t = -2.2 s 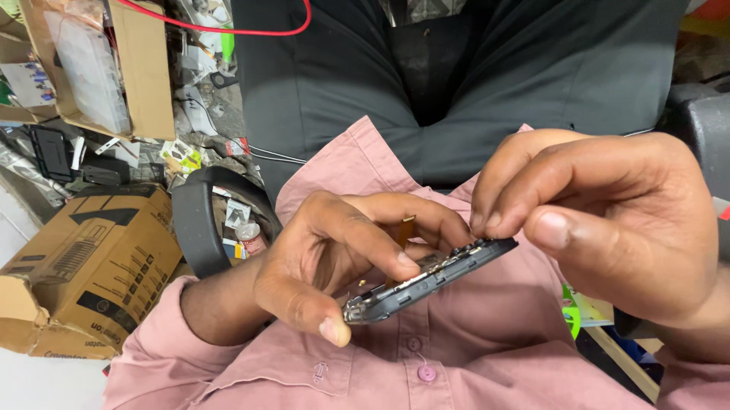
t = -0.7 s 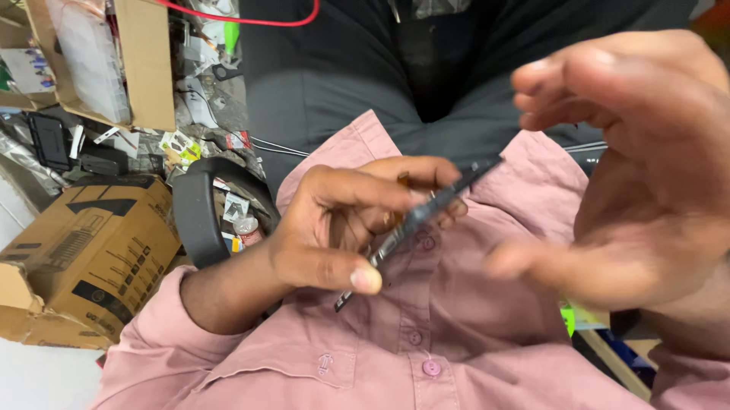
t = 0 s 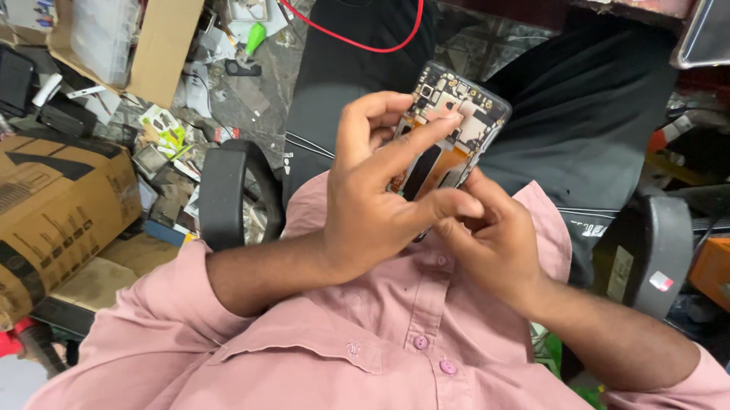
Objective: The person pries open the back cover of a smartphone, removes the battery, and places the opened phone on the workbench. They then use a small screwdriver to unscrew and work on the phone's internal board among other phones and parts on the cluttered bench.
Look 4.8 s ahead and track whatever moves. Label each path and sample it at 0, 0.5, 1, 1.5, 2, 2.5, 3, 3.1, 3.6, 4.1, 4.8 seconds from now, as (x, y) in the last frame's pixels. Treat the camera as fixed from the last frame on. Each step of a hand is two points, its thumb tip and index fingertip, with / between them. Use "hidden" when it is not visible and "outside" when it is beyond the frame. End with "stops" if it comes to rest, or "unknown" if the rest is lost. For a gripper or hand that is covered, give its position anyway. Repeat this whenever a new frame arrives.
opened smartphone with exposed circuit board: (447, 142) (476, 141) (476, 143) (487, 152) (483, 151) (477, 159) (475, 167) (475, 168) (471, 177) (467, 184) (481, 187)
left hand: (471, 197)/(444, 122) (396, 94)/(403, 76) (453, 162)/(469, 123) (459, 152)/(479, 131) (460, 145)/(479, 126) (454, 154)/(472, 136) (450, 164)/(467, 148) (448, 166)/(466, 150) (443, 173)/(460, 156) (441, 183)/(454, 170) (438, 208)/(463, 175)
right hand: (437, 218)/(440, 162) (483, 195)/(480, 130) (500, 184)/(493, 120) (527, 170)/(544, 109) (525, 172)/(543, 110) (524, 184)/(542, 121) (523, 192)/(538, 129) (522, 193)/(537, 131) (517, 203)/(536, 146) (509, 211)/(529, 157) (530, 198)/(551, 136)

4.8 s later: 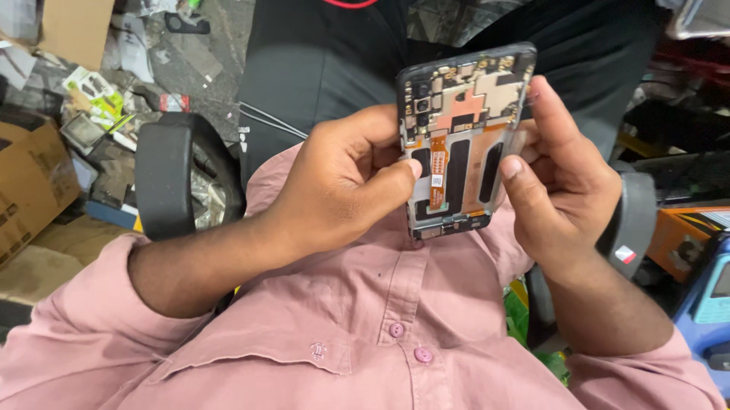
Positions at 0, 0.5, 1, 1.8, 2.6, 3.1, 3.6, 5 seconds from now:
opened smartphone with exposed circuit board: (461, 146) (434, 85) (417, 36) (404, 10) (428, 30) (428, 37) (430, 45) (440, 60)
white Vivo phone battery with yellow edges: hidden hidden outside (469, 95) (467, 66) (454, 76) (451, 86) (445, 94)
left hand: (414, 169)/(443, 131) (396, 105)/(417, 74) (383, 65)/(397, 30) (382, 76)/(392, 39) (405, 92)/(419, 63) (389, 84)/(401, 40) (389, 84)/(405, 47) (426, 97)/(408, 28)

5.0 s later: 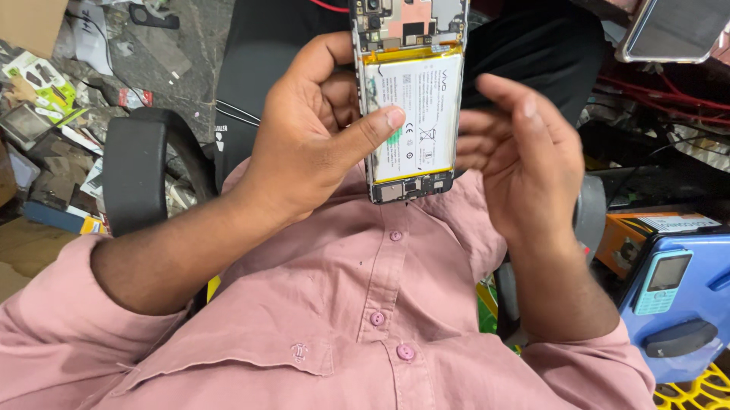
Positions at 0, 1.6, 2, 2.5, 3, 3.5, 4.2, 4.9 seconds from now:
opened smartphone with exposed circuit board: (409, 82) (422, 99) (444, 134) (446, 129) (454, 134) (461, 139) stops
white Vivo phone battery with yellow edges: (413, 114) (421, 128) (433, 161) (433, 160) (439, 162) (443, 166) (441, 169) (442, 163)
left hand: (395, 115)/(381, 51) (408, 119)/(404, 62) (418, 163)/(420, 105) (421, 163)/(422, 95) (425, 175)/(425, 108) (424, 178)/(425, 111) (423, 179)/(426, 110) (431, 187)/(424, 121)
right hand: (526, 110)/(490, 85) outside (486, 109)/(455, 86) (483, 123)/(471, 83) (475, 127)/(471, 111) (497, 143)/(483, 111) (520, 130)/(483, 95) (484, 130)/(488, 92)

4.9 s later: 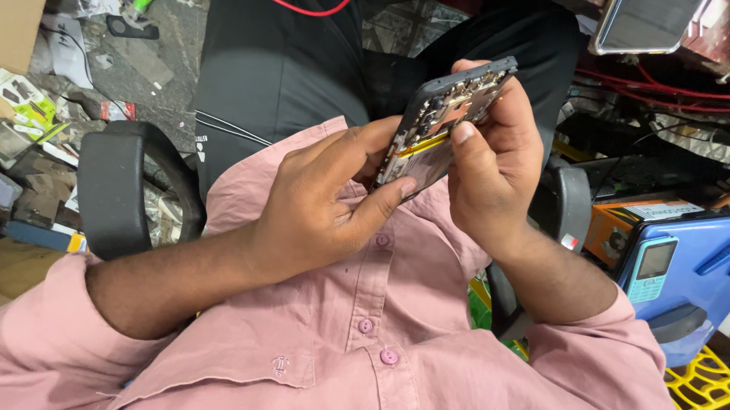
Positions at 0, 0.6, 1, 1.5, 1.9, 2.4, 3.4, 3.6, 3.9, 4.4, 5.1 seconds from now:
opened smartphone with exposed circuit board: (438, 134) (429, 133) (426, 128) (429, 126) (431, 127) (433, 128) (443, 130) (446, 131) (447, 133) (408, 113) (425, 132)
white Vivo phone battery with yellow edges: (422, 162) (416, 161) (413, 160) (415, 161) (415, 162) (416, 158) (424, 161) (426, 161) (420, 165) (401, 148) (411, 164)
left hand: (411, 187)/(401, 120) (400, 177)/(397, 106) (396, 168)/(398, 97) (400, 172)/(397, 99) (402, 176)/(397, 100) (403, 181)/(395, 106) (409, 183)/(408, 124) (407, 183)/(407, 125) (402, 186)/(409, 127) (386, 151)/(381, 79) (386, 177)/(380, 106)
right hand: (462, 128)/(464, 89) (451, 116)/(449, 101) (473, 115)/(452, 68) (450, 116)/(473, 41) (450, 120)/(491, 27) (447, 123)/(506, 28) (454, 137)/(515, 48) (455, 138)/(521, 44) (455, 136)/(516, 52) (513, 84)/(508, 23) (498, 93)/(488, 85)

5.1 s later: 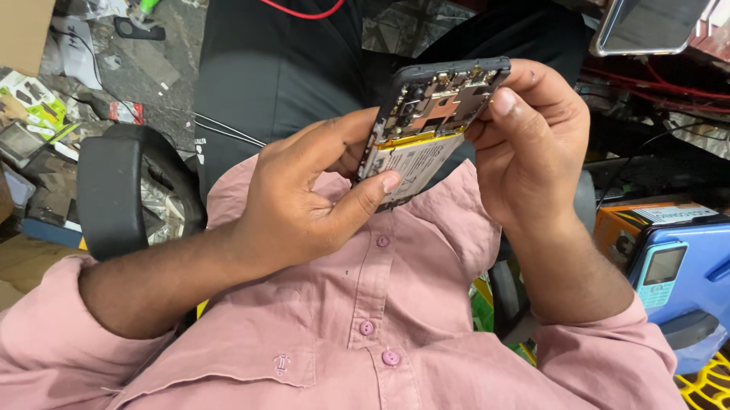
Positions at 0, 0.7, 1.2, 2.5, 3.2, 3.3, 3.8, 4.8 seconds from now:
opened smartphone with exposed circuit board: (429, 134) (433, 138) (434, 139) (457, 159) (456, 157) (456, 157) (432, 139) (420, 134)
left hand: (390, 180)/(383, 109) (392, 187)/(388, 124) (391, 188)/(387, 128) (396, 195)/(412, 157) (400, 193)/(411, 154) (402, 194)/(413, 154) (391, 190)/(386, 124) (383, 181)/(378, 117)
right hand: (504, 94)/(494, 86) (515, 115)/(507, 89) (512, 121)/(508, 92) (500, 134)/(502, 119) (500, 129)/(504, 115) (495, 126)/(504, 116) (506, 116)/(504, 99) (477, 123)/(496, 67)

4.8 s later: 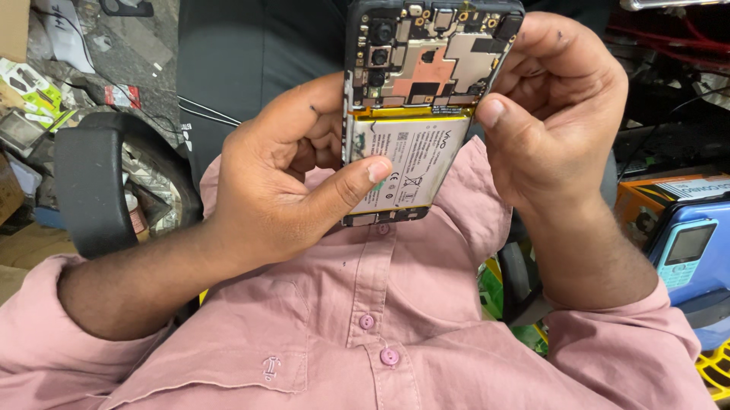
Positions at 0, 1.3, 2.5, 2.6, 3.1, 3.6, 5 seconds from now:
opened smartphone with exposed circuit board: (420, 112) (410, 103) (437, 114) (433, 111) (441, 120) (435, 120) (350, 9)
white Vivo phone battery with yellow edges: (407, 159) (404, 149) (419, 153) (416, 153) (423, 150) (417, 162) (372, 25)
left hand: (379, 166)/(372, 93) (374, 155)/(368, 67) (392, 167)/(383, 89) (390, 164)/(380, 85) (393, 166)/(393, 104) (389, 167)/(387, 95) (349, 43)/outside
right hand: (486, 98)/(509, 31) (470, 120)/(496, 12) (513, 89)/(519, 64) (522, 86)/(521, 61) (548, 83)/(529, 68) (580, 28)/(527, 40) (380, 95)/outside

